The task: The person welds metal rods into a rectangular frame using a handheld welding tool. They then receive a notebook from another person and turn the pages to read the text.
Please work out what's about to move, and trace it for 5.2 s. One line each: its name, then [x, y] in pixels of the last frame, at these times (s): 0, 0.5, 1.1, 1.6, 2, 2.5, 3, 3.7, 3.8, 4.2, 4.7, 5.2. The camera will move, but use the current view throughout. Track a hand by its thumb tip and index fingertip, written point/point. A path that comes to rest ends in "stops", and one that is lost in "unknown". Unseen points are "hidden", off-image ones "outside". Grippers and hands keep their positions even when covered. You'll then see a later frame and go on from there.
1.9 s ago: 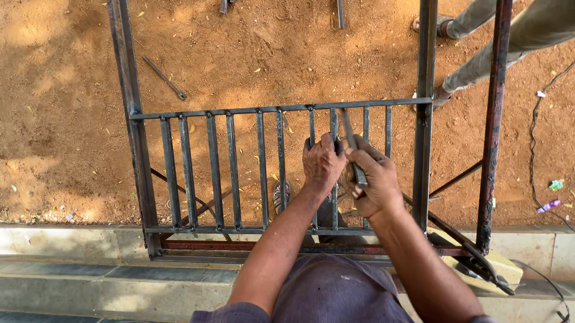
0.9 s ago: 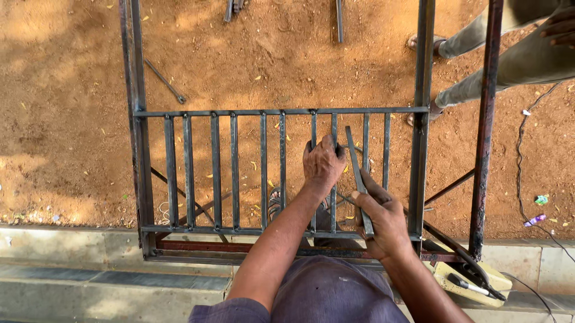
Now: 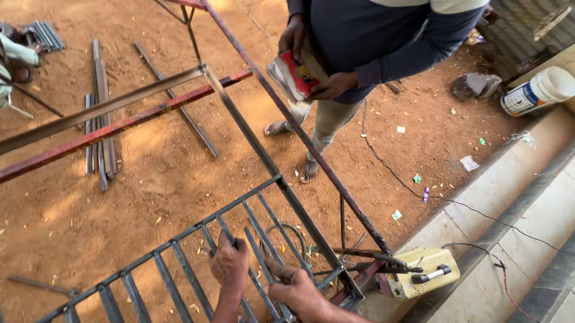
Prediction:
loose square metal rod: [267, 274] [269, 274] [245, 251] [245, 248] [244, 254] [312, 285] outside outside outside outside outside [320, 321]
short metal spacer piece: [236, 244] hidden hidden hidden hidden hidden hidden hidden hidden hidden [227, 254] [234, 248]
left hand: [238, 237]/[224, 233] [256, 255]/[242, 245] [265, 253]/[260, 252] [266, 254]/[261, 251] [266, 254]/[258, 251] [257, 255]/[243, 241] [256, 261]/[235, 234] [267, 258]/[238, 229] [267, 258]/[237, 231] [264, 257]/[235, 229] [267, 256]/[246, 232] [259, 252]/[249, 223]
right hand: [273, 292]/[268, 267] [276, 294]/[269, 260] [247, 262]/[243, 252] [243, 254]/[242, 243] [247, 261]/[243, 250] [323, 306]/[311, 276] outside outside/[295, 316] outside/[294, 318] outside/[287, 322] outside outside/[354, 311]

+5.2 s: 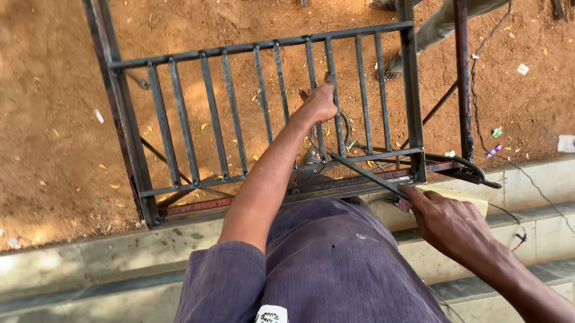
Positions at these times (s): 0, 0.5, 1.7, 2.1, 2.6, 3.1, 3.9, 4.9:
loose square metal rod: [373, 177] [366, 172] [398, 89] [383, 86] [382, 85] [379, 85] [390, 73] [390, 73]
left hand: [326, 109]/[327, 78] [332, 109]/[333, 85] [317, 133]/[332, 80] [323, 146]/[332, 84] [321, 149]/[332, 87] [324, 150]/[336, 86] [322, 152]/[332, 89] [327, 146]/[338, 84]
right hand: [415, 203]/[407, 185] [419, 198]/[403, 177] [397, 132]/[403, 126] [377, 131]/[383, 130] [377, 131]/[382, 126] [369, 92]/[378, 90] [384, 111]/[397, 99] [467, 166]/[475, 178]

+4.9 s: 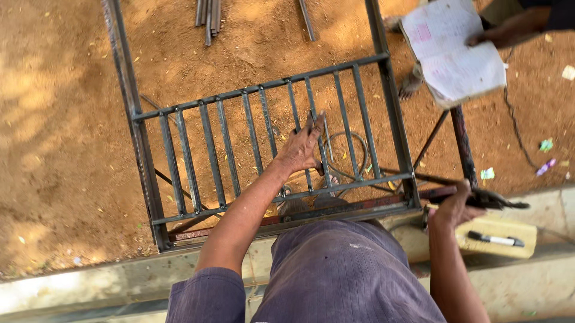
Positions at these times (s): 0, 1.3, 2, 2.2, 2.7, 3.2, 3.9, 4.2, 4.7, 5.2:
welding electrode holder: [481, 199] [327, 94] [328, 99] [327, 99] [328, 100] [329, 101] [379, 129] [373, 198] [335, 219] [330, 221]
left hand: [322, 170]/[322, 114] [325, 171]/[336, 127] [321, 171]/[333, 136] [323, 173]/[333, 136] [328, 170]/[332, 139] [324, 172]/[333, 134] [324, 167]/[340, 116] [332, 157]/[333, 107] [332, 147]/[327, 105] [333, 146]/[335, 105]
right hand: [470, 186]/[485, 198] [313, 113]/[342, 81] [319, 125]/[344, 92] [317, 125]/[344, 90] [318, 124]/[343, 89] [317, 124]/[343, 92] [374, 125]/[375, 124] [358, 195]/[390, 181] [319, 229]/[359, 218] [314, 229]/[353, 216]

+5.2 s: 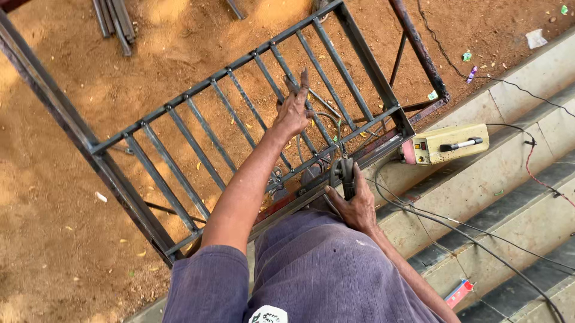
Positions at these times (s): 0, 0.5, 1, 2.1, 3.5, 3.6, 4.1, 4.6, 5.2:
welding electrode holder: [344, 175] [343, 173] [342, 174] [363, 170] [449, 112] [446, 113] [453, 110] [457, 105] [457, 105]
short metal spacer piece: hidden hidden hidden hidden [295, 125] [294, 124] [298, 123] [292, 128] [316, 87]
left hand: [312, 108]/[305, 64] [307, 117]/[306, 72] [303, 118]/[306, 73] [304, 116]/[306, 70] [301, 124]/[272, 114] [300, 123]/[273, 112] [299, 124]/[270, 107] [303, 128]/[283, 115] [331, 84]/[320, 88]
right hand: [329, 190]/[358, 164] [326, 189]/[357, 163] [325, 190]/[355, 163] [347, 185]/[378, 162] [418, 121]/[431, 116] [412, 124]/[424, 117] [420, 111]/[428, 111] [398, 63]/[395, 68] [398, 120]/[403, 120]

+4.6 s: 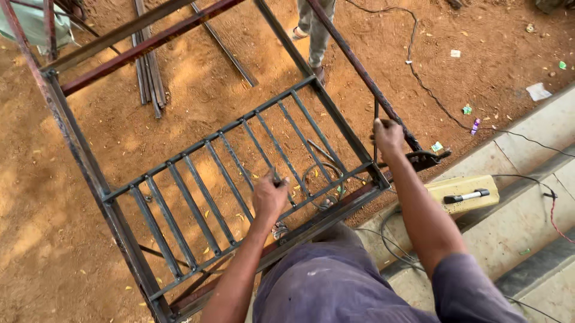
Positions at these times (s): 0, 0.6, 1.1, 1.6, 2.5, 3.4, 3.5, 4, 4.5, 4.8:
welding electrode holder: [422, 160] [422, 160] [422, 160] [429, 160] [349, 38] [310, 87] [310, 87] [309, 85] [309, 85] [319, 80]
short metal spacer piece: [278, 180] [299, 145] [305, 120] [306, 119] [314, 119] hidden hidden hidden hidden [315, 117]
left hand: [287, 181]/[270, 169] [311, 142]/[303, 145] [307, 117]/[300, 121] [306, 115]/[300, 121] [313, 113]/[311, 124] [318, 117]/[312, 123] [318, 117]/[312, 123] [319, 124]/[316, 127] [315, 122]/[315, 130] [313, 112]/[312, 120]
right hand: [372, 123]/[373, 127] [378, 173]/[383, 173] [408, 182]/[420, 184] [416, 177]/[421, 172] [376, 65]/[366, 72] [317, 125]/[329, 94] [317, 124]/[329, 95] [317, 122]/[326, 94] [315, 122]/[326, 93] [327, 117]/[341, 88]

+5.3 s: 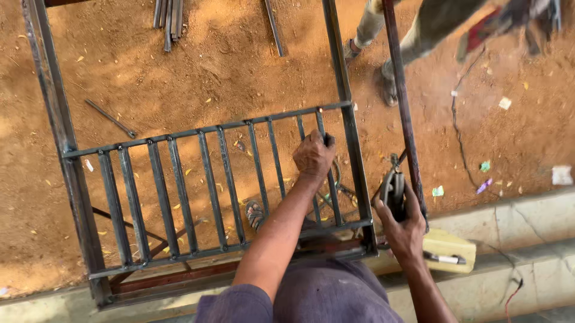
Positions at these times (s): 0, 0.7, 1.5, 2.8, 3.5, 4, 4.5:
welding electrode holder: [394, 190] [386, 254] [336, 278] [334, 265] [333, 260] stops
short metal spacer piece: [328, 140] [325, 178] [323, 178] hidden hidden hidden hidden
left hand: [330, 135]/[321, 139] [330, 175]/[320, 166] [333, 179]/[323, 156] [326, 191]/[330, 183] stops
right hand: [380, 202]/[407, 180] [368, 262]/[401, 244] [315, 283]/[353, 272] [312, 268]/[351, 259] [310, 265]/[350, 256] stops

